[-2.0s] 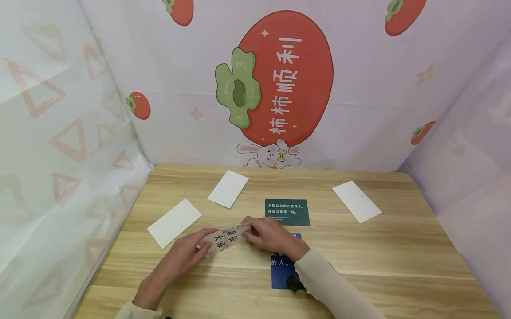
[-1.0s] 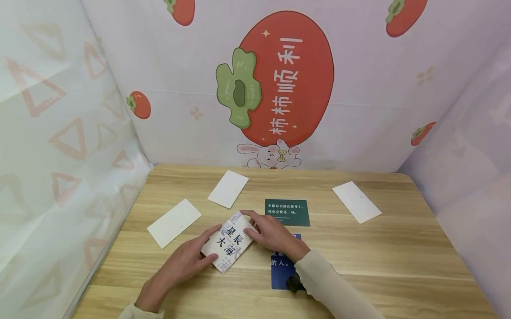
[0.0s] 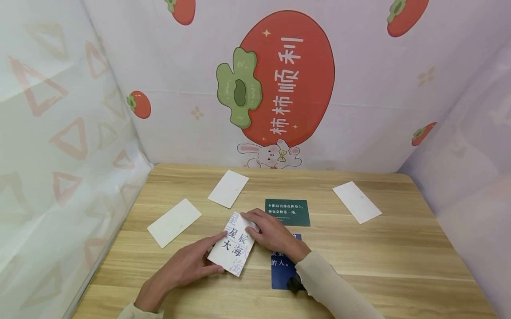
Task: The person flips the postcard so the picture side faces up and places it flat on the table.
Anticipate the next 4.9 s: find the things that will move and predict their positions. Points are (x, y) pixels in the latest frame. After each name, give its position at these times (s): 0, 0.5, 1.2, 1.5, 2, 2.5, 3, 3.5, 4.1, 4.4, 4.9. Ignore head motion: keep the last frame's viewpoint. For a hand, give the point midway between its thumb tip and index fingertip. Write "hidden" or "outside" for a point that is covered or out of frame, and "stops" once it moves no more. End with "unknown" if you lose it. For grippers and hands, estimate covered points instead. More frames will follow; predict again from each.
left hand: (224, 253) (228, 255) (232, 259) (232, 260) (231, 265) (232, 265) (230, 262) (212, 250) (184, 234) (176, 230) (169, 223)
right hand: (243, 223) (243, 228) (243, 231) (241, 233) (239, 238) (238, 239) (237, 238) (223, 235) (209, 228) (204, 226) (198, 227)

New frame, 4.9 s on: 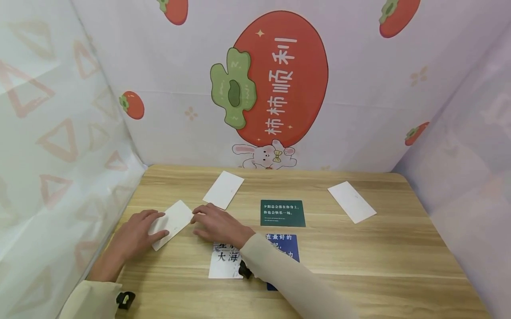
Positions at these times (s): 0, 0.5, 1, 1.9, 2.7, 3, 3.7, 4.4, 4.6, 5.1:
left hand: (163, 225) (159, 224) (159, 224) (156, 228) (164, 226) (166, 228) (170, 238) (166, 236) stops
right hand: (192, 229) (187, 236) (180, 233) (180, 241) (182, 234) (185, 232) (185, 230) (189, 224) (189, 221) (190, 219)

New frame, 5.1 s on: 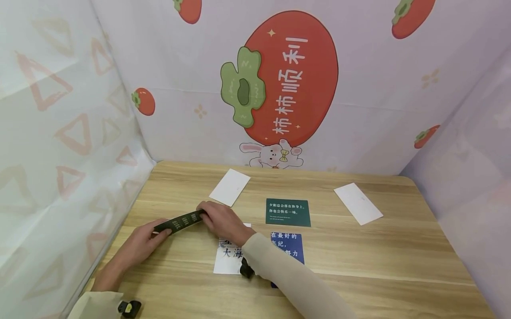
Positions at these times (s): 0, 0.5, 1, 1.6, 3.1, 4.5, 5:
green postcard with three text lines and white back: (179, 222) (184, 222) (186, 225) (188, 232) (180, 238) stops
left hand: (171, 230) (173, 230) (173, 225) (177, 230) (187, 248) (188, 248) (187, 233)
right hand: (197, 214) (199, 207) (202, 206) (203, 213) (199, 220) (199, 223) (210, 212)

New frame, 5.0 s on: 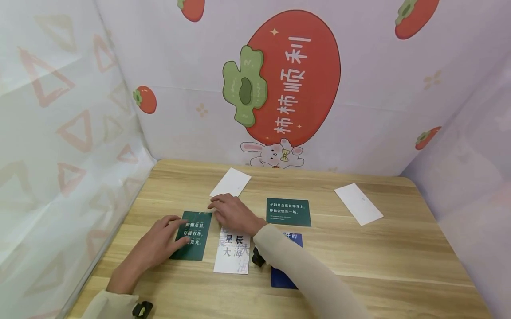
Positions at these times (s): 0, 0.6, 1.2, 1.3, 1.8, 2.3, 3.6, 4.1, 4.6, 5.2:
blue postcard with small text and white back: (230, 185) (230, 185) (230, 185) (230, 185) (230, 186) (231, 185) (233, 188) (234, 188) (234, 192) (234, 198)
left hand: (187, 232) (201, 217) (219, 206) (220, 204) (226, 198) (231, 195) (230, 195) (231, 199) (230, 201) (228, 204)
right hand: (210, 211) (222, 199) (232, 191) (233, 190) (236, 186) (235, 183) (239, 181) (241, 182) (239, 190) (239, 199)

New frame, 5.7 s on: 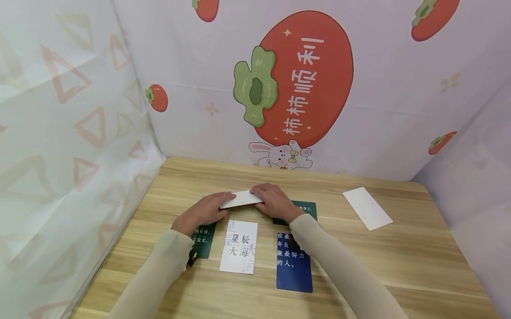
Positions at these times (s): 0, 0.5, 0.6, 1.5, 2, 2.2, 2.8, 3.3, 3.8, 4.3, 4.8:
left hand: (232, 205) (231, 202) (230, 201) (230, 196) (227, 190) (228, 193) (231, 194) (230, 192) (232, 191) (237, 195) (240, 203)
right hand: (251, 199) (255, 197) (254, 197) (256, 196) (254, 193) (256, 190) (259, 185) (259, 182) (259, 182) (258, 185) (257, 186)

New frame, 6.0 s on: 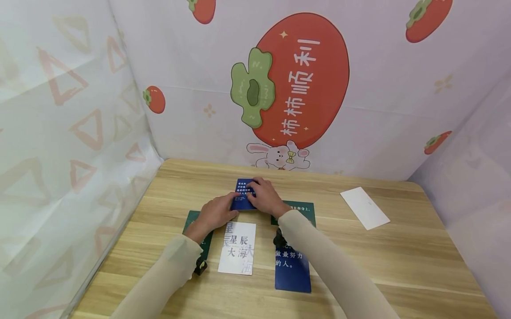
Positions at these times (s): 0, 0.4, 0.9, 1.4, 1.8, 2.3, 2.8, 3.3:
left hand: (239, 204) (237, 205) (237, 207) (238, 207) (240, 206) (252, 205) (264, 205) (273, 206)
right hand: (246, 191) (246, 192) (245, 195) (248, 195) (255, 195) (265, 197) (275, 199) (286, 200)

